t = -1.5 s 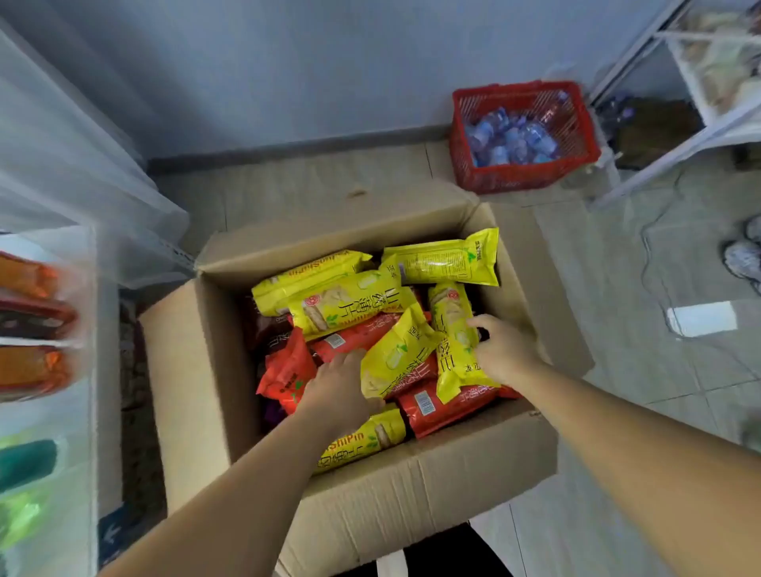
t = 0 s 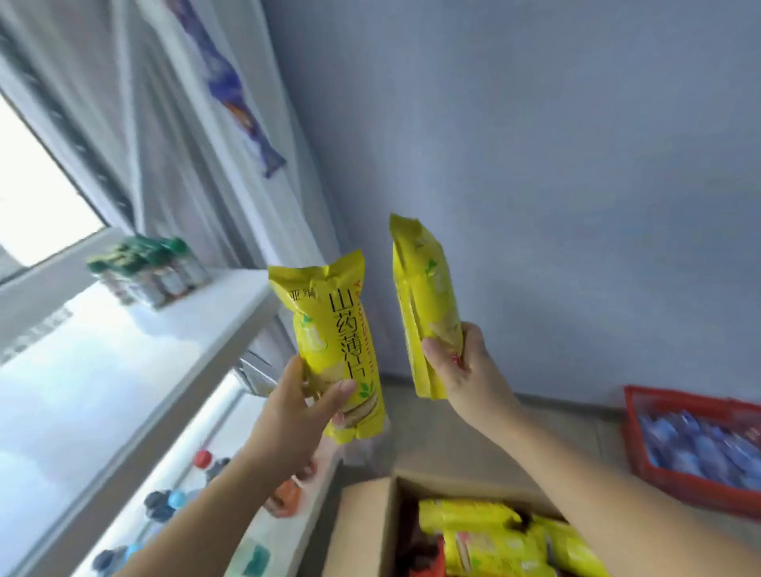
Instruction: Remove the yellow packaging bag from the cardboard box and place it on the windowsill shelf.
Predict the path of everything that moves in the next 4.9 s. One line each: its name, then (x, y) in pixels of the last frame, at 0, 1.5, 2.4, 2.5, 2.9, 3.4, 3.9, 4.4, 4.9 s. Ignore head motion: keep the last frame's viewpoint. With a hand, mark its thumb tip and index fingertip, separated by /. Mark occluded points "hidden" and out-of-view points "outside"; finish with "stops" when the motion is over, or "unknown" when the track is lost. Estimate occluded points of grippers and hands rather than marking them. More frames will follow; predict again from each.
yellow yam chip bag: (333, 345) outside hidden hidden hidden hidden hidden hidden hidden
yellow yam chip bag: (426, 303) outside hidden hidden hidden hidden hidden hidden hidden
yellow yam chip bag: (495, 550) (495, 550) (495, 550) (495, 550) (495, 550) (502, 550) (492, 540) (487, 527) (482, 506)
yellow yam chip bag: (572, 549) (572, 549) (572, 549) (572, 549) (572, 549) (572, 549) (580, 542) (569, 521) (567, 521)
left hand: (349, 381)/(334, 370) outside (395, 455)/(387, 456) (429, 485)/(423, 484) (467, 576)/(463, 549) outside/(472, 526) (477, 576)/(457, 534) (479, 566)/(455, 530) (481, 551)/(458, 519)
right hand: (426, 341)/(443, 334) (15, 352)/(64, 323) (449, 448)/(451, 439) (485, 477)/(486, 467) outside outside (577, 543)/(587, 555) (550, 531)/(573, 533) (548, 523)/(572, 529)

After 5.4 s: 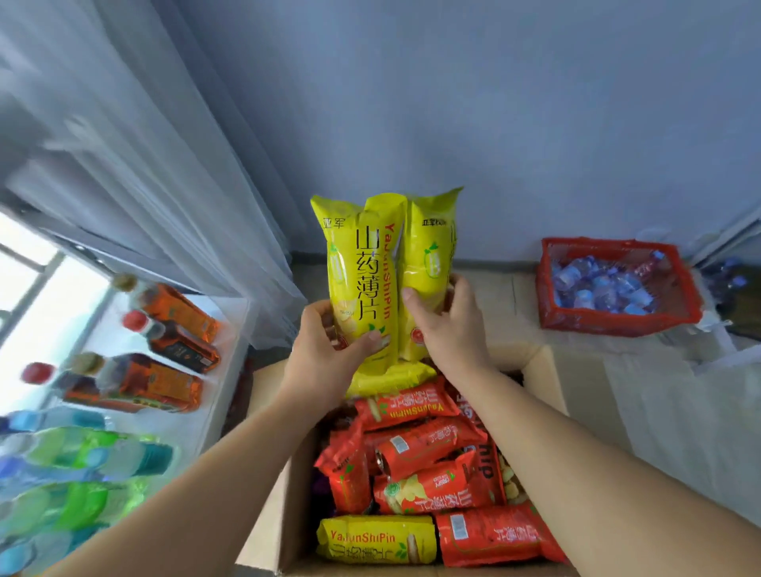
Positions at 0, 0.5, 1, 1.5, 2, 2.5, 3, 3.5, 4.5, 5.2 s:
yellow yam chip bag: (363, 280) outside outside outside outside outside stops
yellow yam chip bag: (428, 268) outside outside outside outside outside stops
yellow yam chip bag: (377, 539) (377, 539) (377, 539) (377, 539) (377, 539) (377, 539) (377, 539) (377, 539) (379, 528) (404, 498)
left hand: (383, 336)/(343, 310) outside outside outside outside outside (244, 350)/(242, 349) (355, 461)/(355, 454) (341, 511)/(355, 490) (346, 390)/(346, 380)
right hand: (404, 291)/(431, 282) (5, 181)/outside outside outside outside outside (303, 317)/(307, 310) (411, 467)/(417, 470) (395, 514)/(392, 496) (428, 509)/(414, 496)

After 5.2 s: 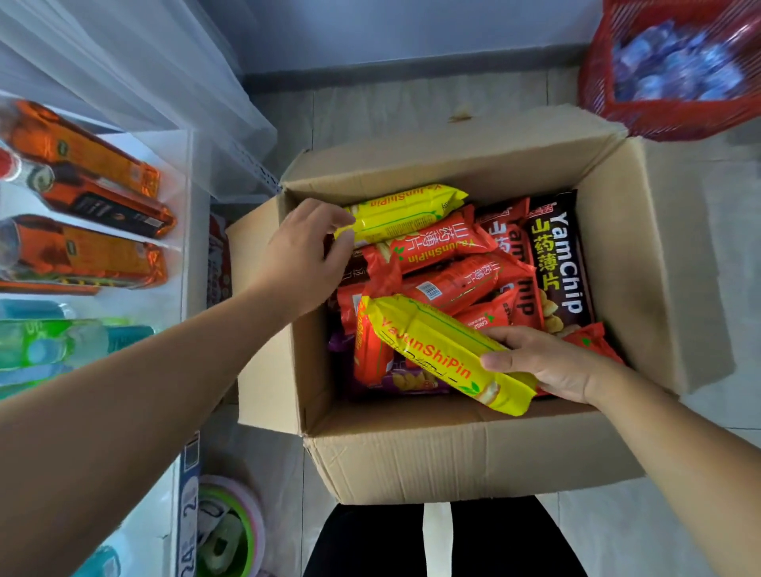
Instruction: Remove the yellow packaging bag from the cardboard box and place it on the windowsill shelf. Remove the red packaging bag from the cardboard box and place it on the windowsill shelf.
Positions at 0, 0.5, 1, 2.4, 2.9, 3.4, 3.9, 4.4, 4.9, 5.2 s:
yellow yam chip bag: (442, 353) (495, 264) (499, 267) outside hidden hidden hidden hidden hidden hidden
yellow yam chip bag: (398, 213) (400, 214) (411, 234) (282, 53) hidden outside outside outside stops
left hand: (351, 230)/(348, 218) (372, 251)/(359, 204) (381, 240)/(363, 223) (239, 101)/(225, 105) unknown
right hand: (485, 368)/(454, 350) (489, 309)/(519, 279) (500, 288)/(504, 280) (358, 87)/outside unknown

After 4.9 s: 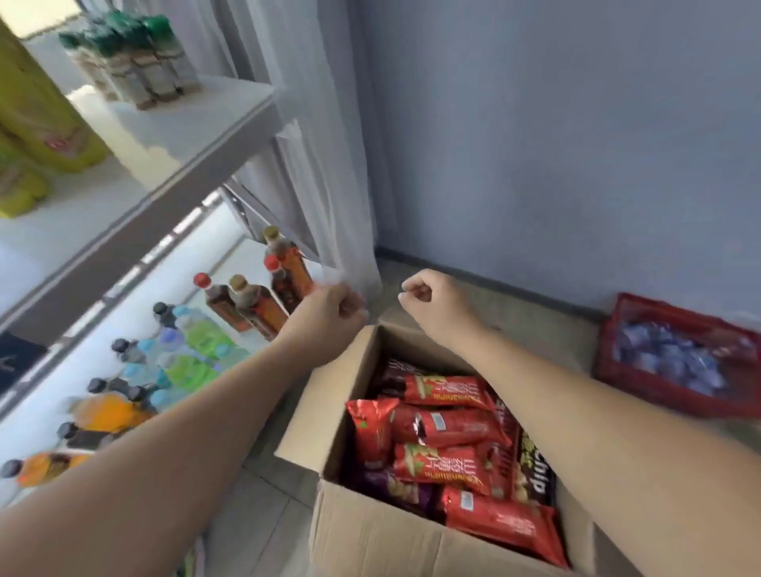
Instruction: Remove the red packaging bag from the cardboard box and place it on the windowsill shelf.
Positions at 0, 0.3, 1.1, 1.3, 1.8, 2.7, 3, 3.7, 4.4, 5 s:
red yam chip bag: (372, 429) (372, 429) (386, 416) (387, 415) (394, 395) (411, 363) (396, 280) outside outside outside
red yam chip bag: (458, 426) (458, 426) (456, 413) (457, 408) (463, 413) (450, 376) (448, 293) (3, 162) outside outside
left hand: (363, 312)/(362, 308) (403, 409)/(399, 412) (387, 442)/(370, 403) (391, 435)/(373, 407) (395, 406)/(378, 394) (413, 386)/(405, 371) (413, 321)/(402, 298) (0, 291)/outside outside outside
right hand: (399, 296)/(401, 292) (461, 389)/(461, 389) (455, 427)/(451, 428) (454, 417)/(454, 420) (457, 398)/(465, 415) (432, 383)/(468, 373) (425, 309)/(458, 292) (28, 229)/(87, 147) outside outside

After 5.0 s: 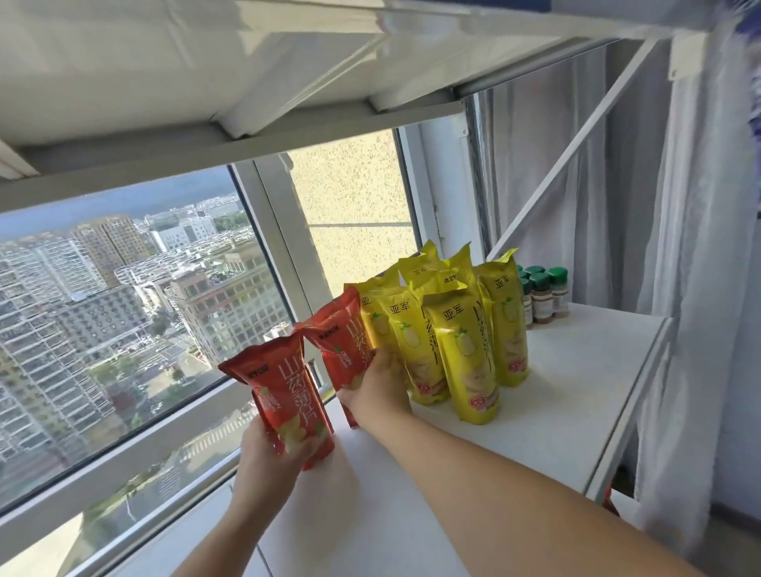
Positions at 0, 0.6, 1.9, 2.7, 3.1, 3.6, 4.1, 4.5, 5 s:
red yam chip bag: (285, 399) (265, 378) stops
red yam chip bag: (342, 353) (340, 334) stops
red yam chip bag: outside outside outside outside outside outside outside (653, 457) (404, 399)
red yam chip bag: outside outside outside outside outside outside outside (553, 516) (302, 455)
left hand: (323, 441)/(297, 417) (307, 460)/(269, 464) outside outside outside outside outside outside/(530, 525) (329, 508)/(308, 473)
right hand: (338, 389)/(376, 354) (388, 411)/(398, 403) outside outside outside outside outside (627, 529)/(631, 425) (385, 448)/(423, 397)

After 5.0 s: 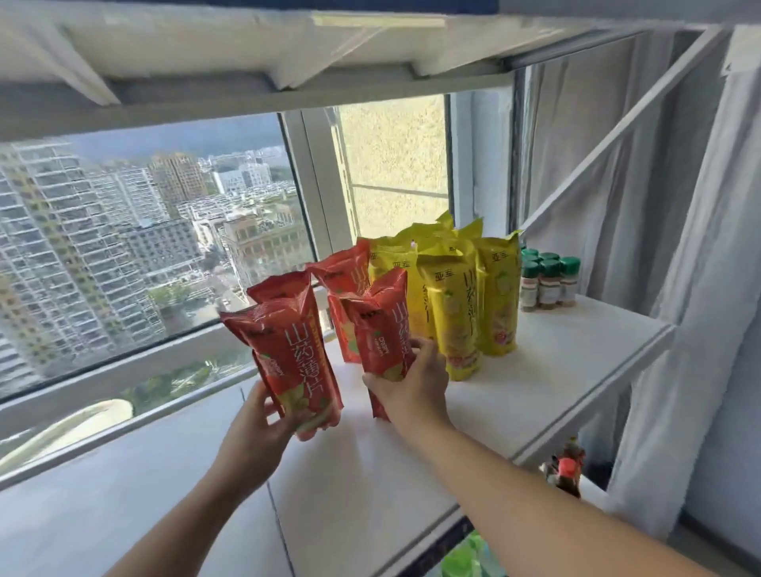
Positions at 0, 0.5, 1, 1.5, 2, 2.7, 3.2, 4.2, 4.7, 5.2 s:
red yam chip bag: (383, 339) (365, 312) (370, 317) (370, 317) hidden hidden hidden hidden hidden hidden
red yam chip bag: (291, 363) (310, 342) (315, 341) (315, 341) hidden hidden hidden hidden hidden hidden
left hand: (308, 410)/(296, 381) (316, 388)/(306, 357) (318, 397)/(287, 385) (515, 485)/(522, 482) outside outside outside outside outside outside
right hand: (360, 376)/(404, 344) (348, 343)/(395, 321) (390, 373)/(419, 357) (589, 470)/(588, 464) outside outside outside outside outside outside

